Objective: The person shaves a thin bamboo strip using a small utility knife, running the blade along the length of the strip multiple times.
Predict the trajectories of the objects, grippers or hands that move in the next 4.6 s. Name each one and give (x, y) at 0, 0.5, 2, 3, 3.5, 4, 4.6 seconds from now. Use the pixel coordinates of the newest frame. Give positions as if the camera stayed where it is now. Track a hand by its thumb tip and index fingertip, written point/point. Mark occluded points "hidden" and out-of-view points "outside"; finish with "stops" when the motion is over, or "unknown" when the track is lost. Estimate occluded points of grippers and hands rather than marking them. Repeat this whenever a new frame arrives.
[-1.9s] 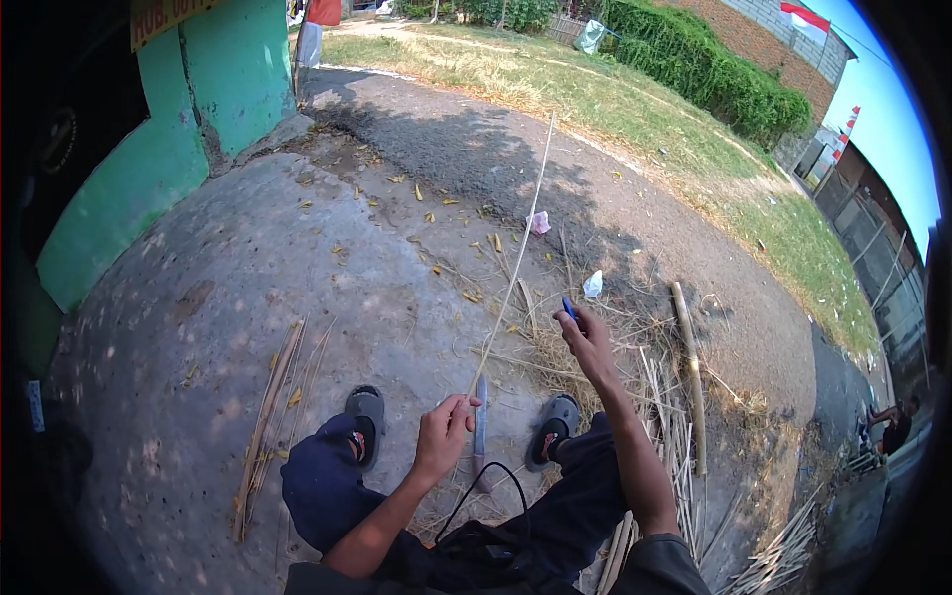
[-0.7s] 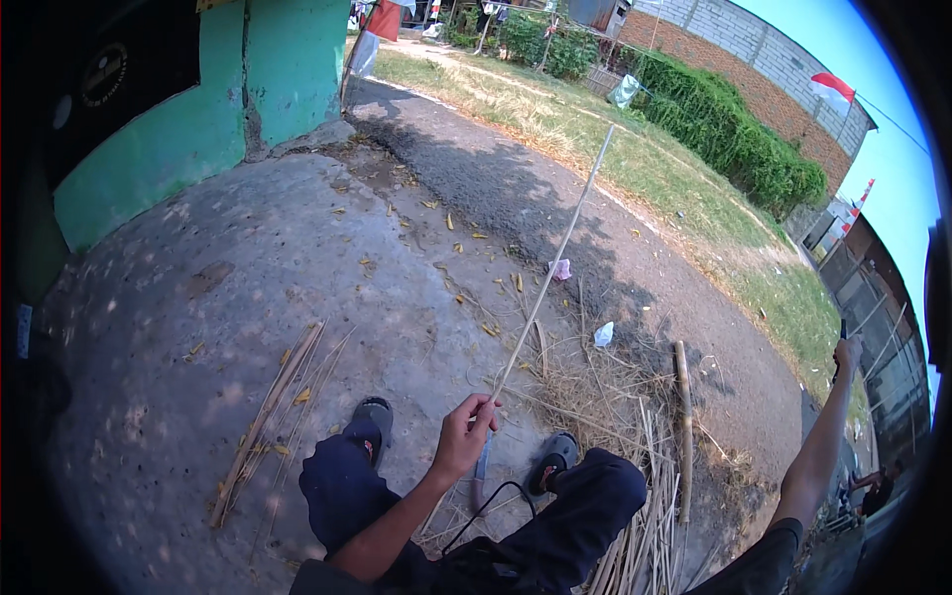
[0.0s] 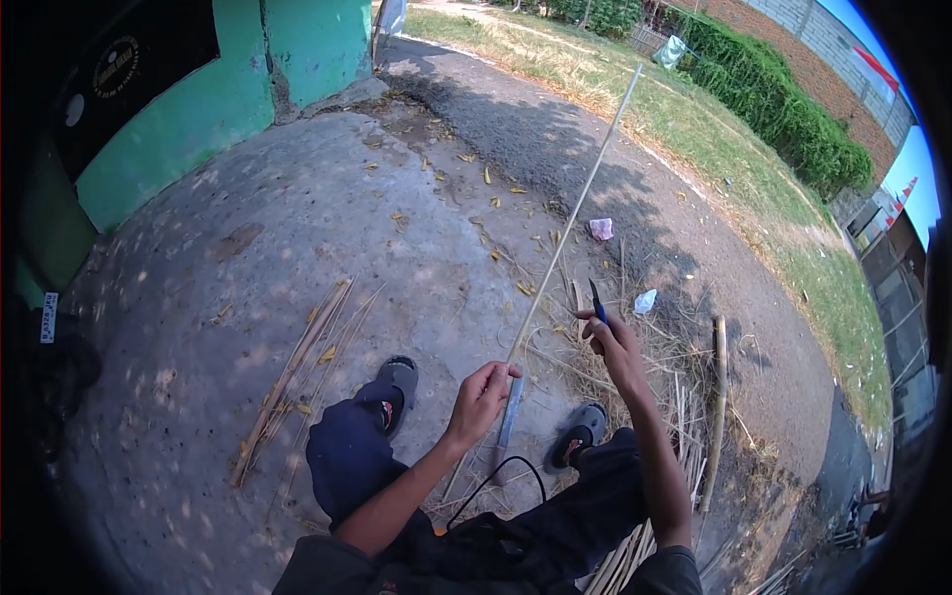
long thin bamboo strip: (544, 283) (561, 295) (546, 314) (613, 348) (549, 306) (550, 308) (603, 366)
blue utility knife: (599, 311) (548, 359) (539, 360) (649, 311) (569, 345) (544, 355) (674, 316)
left hand: (504, 367)/(516, 376) (515, 374)/(521, 390) (506, 381)/(512, 395) (527, 421)/(522, 432) (510, 387)/(515, 402) (514, 390)/(514, 406) (518, 432)/(513, 444)
right hand: (591, 326)/(581, 325) (546, 365)/(552, 360) (540, 364)/(552, 362) (643, 297)/(646, 306) (565, 350)/(571, 350) (539, 364)/(551, 357) (667, 300)/(658, 317)

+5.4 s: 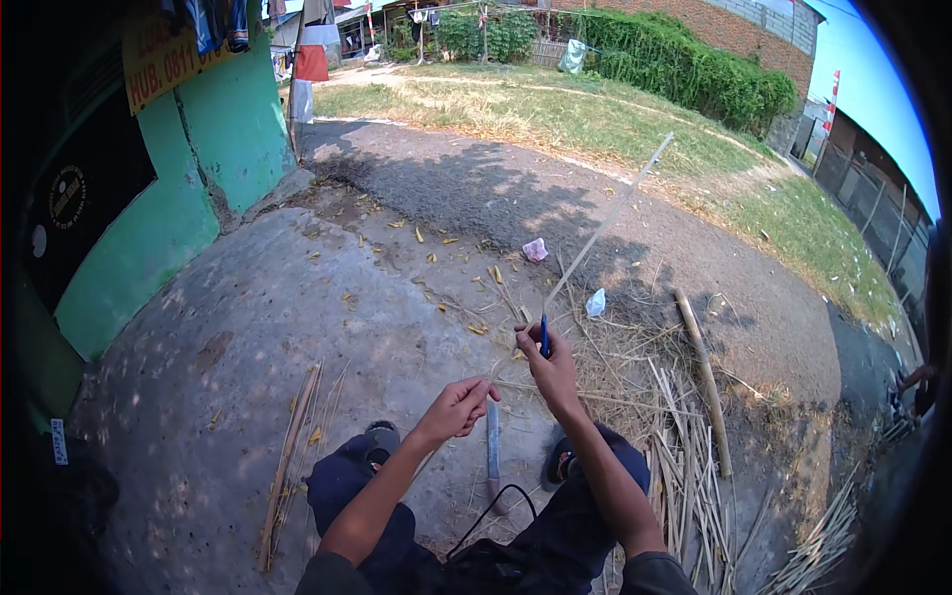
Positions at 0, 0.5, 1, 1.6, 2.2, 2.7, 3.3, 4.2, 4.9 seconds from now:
long thin bamboo strip: (530, 329) (499, 331) (483, 312) (463, 292) (455, 304) (423, 297) (438, 314) (484, 321) (428, 314)
blue utility knife: (544, 339) (502, 355) (497, 338) (501, 333) (485, 338) (444, 341) (447, 354) (511, 295) (443, 368)
left hand: (485, 382)/(495, 400) (457, 402)/(457, 400) (451, 384)/(445, 375) (444, 363)/(459, 366) (445, 366)/(461, 370) (416, 365)/(432, 371) (423, 371)/(436, 382) (454, 398)/(460, 415) (418, 377)/(432, 396)
right hand: (520, 334)/(520, 335) (480, 356)/(481, 355) (469, 341)/(470, 334) (471, 335)/(472, 319) (453, 343)/(456, 331) (436, 347)/(442, 346) (439, 365)/(456, 357) (496, 302)/(515, 313) (436, 378)/(454, 371)

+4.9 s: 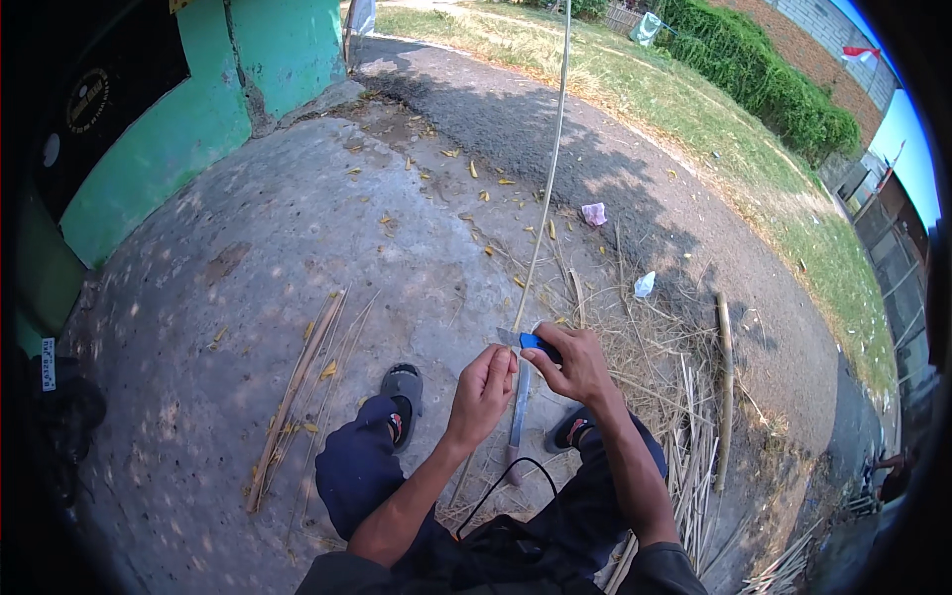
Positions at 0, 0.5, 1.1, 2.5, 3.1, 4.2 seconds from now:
long thin bamboo strip: (530, 277) (584, 296) (541, 290) (599, 299) (587, 317) (532, 256)
blue utility knife: (533, 342) (610, 278) (543, 340) (641, 256) (694, 286) (595, 231)
left hand: (505, 350)/(515, 373) (536, 381)/(534, 398) (517, 361)/(522, 378) (535, 400)/(532, 416) (525, 405)/(525, 421) (510, 326)/(523, 345)
right hand: (525, 353)/(542, 347) (599, 282)/(608, 295) (534, 352)/(550, 344) (634, 258)/(639, 271) (691, 280)/(684, 291) (586, 241)/(583, 221)

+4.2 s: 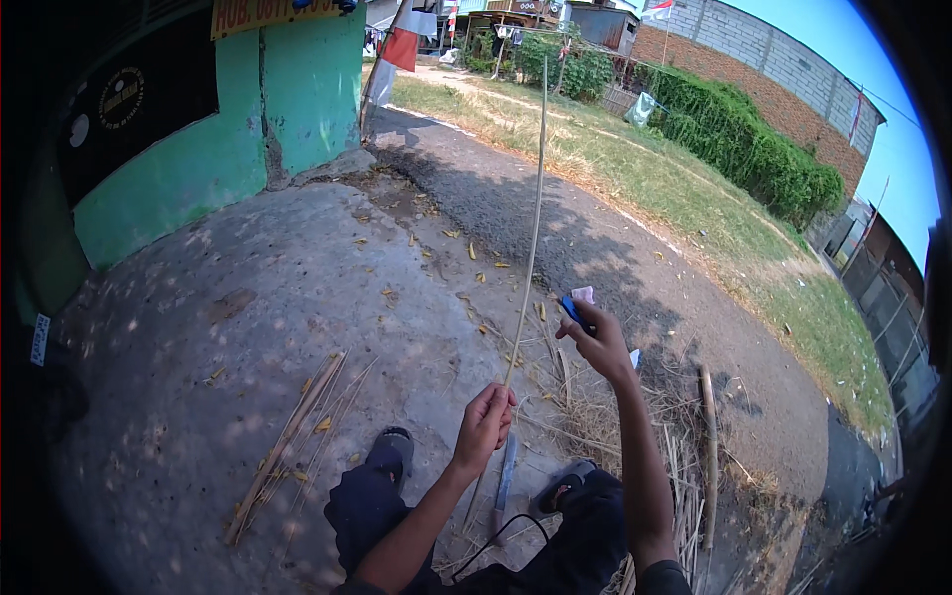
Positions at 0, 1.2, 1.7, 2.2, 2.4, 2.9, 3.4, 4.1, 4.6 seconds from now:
long thin bamboo strip: (519, 330) (542, 340) (562, 361) (525, 358) (523, 359) (551, 343) (612, 363) (630, 349) (613, 342)
blue utility knife: (573, 309) (541, 388) (587, 342) (612, 352) (544, 389) (551, 379) (650, 339) (666, 365) (621, 376)
left hand: (499, 389)/(509, 405) (515, 406)/(516, 418) (520, 431)/(515, 441) (504, 422)/(512, 439) (504, 416)/(509, 429) (513, 425)/(509, 436) (503, 483)/(496, 487) (491, 468)/(486, 472) (534, 433)/(524, 406)
right hand: (565, 318)/(563, 301) (532, 397)/(547, 400) (580, 346)/(588, 360) (616, 346)/(602, 365) (538, 395)/(551, 398) (541, 384)/(557, 390) (644, 341)/(641, 353) (646, 353)/(639, 346) (580, 382)/(581, 378)

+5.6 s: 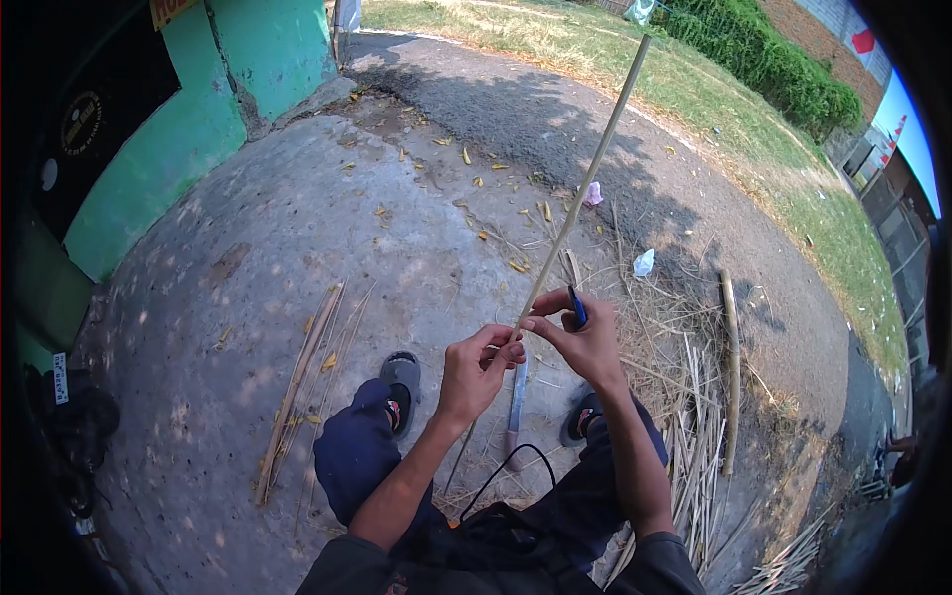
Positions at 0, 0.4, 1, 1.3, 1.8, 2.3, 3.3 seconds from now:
long thin bamboo strip: (550, 260) (553, 263) (619, 252) (660, 272) (626, 313) (600, 302) (552, 272)
blue utility knife: (579, 308) (592, 294) (649, 284) (703, 289) (734, 303) (727, 299) (510, 328)
left hand: (519, 343)/(517, 339) (519, 348)/(514, 340) (537, 372)/(517, 333) (529, 385)/(509, 342) (509, 359)/(505, 353) (497, 342)/(486, 339) (472, 330)/(470, 327)
right hand: (536, 317)/(537, 299) (543, 300)/(549, 287) (611, 271)/(608, 266) (678, 265)/(674, 258) (721, 272)/(718, 261) (714, 271)/(712, 257) (498, 337)/(521, 339)

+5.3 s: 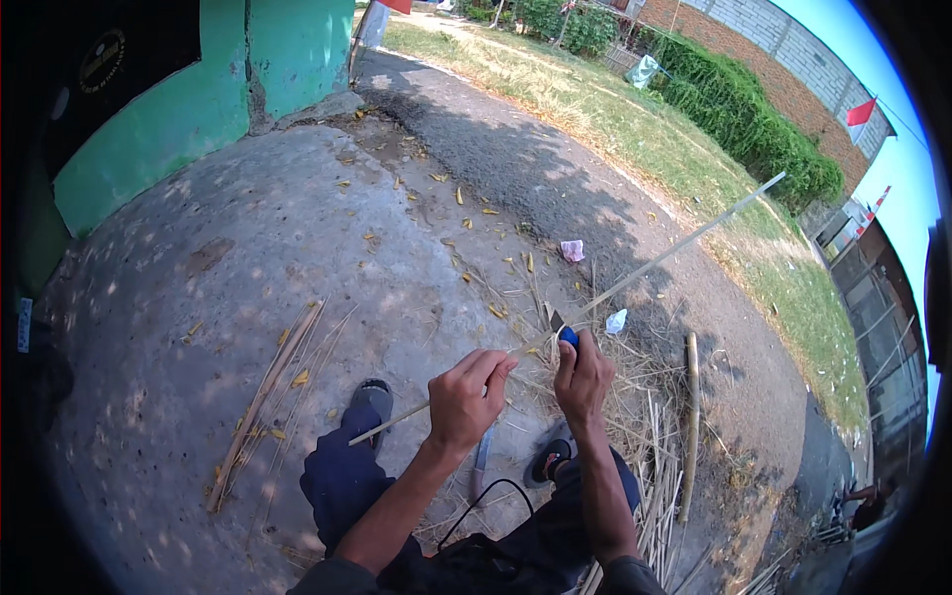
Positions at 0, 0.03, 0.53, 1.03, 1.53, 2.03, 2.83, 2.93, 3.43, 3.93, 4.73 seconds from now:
long thin bamboo strip: (573, 318) (572, 317) (559, 333) (485, 327) (537, 327) (555, 326) (553, 333) (555, 332) (560, 330) (574, 323) (549, 344)
blue utility knife: (567, 336) (565, 335) (631, 300) (649, 340) (533, 360) (528, 365) (519, 368) (522, 367) (530, 364) (552, 353) (685, 308)
left hand: (508, 360)/(505, 361) (508, 360)/(505, 361) (491, 373)/(487, 374) (425, 362)/(418, 368) (478, 363)/(473, 369) (486, 363)/(481, 371) (487, 366)/(481, 376) (488, 366)/(482, 376) (492, 366)/(484, 375) (493, 367)/(485, 377) (446, 381)/(439, 390)
right hand: (560, 341)/(572, 348) (562, 339)/(574, 347) (634, 303)/(630, 317) (648, 327)/(637, 342) (522, 370)/(535, 362) (516, 374)/(529, 367) (508, 376)/(519, 371) (511, 374)/(522, 371) (517, 371)/(530, 367) (539, 359)/(551, 357) (682, 311)/(670, 323)

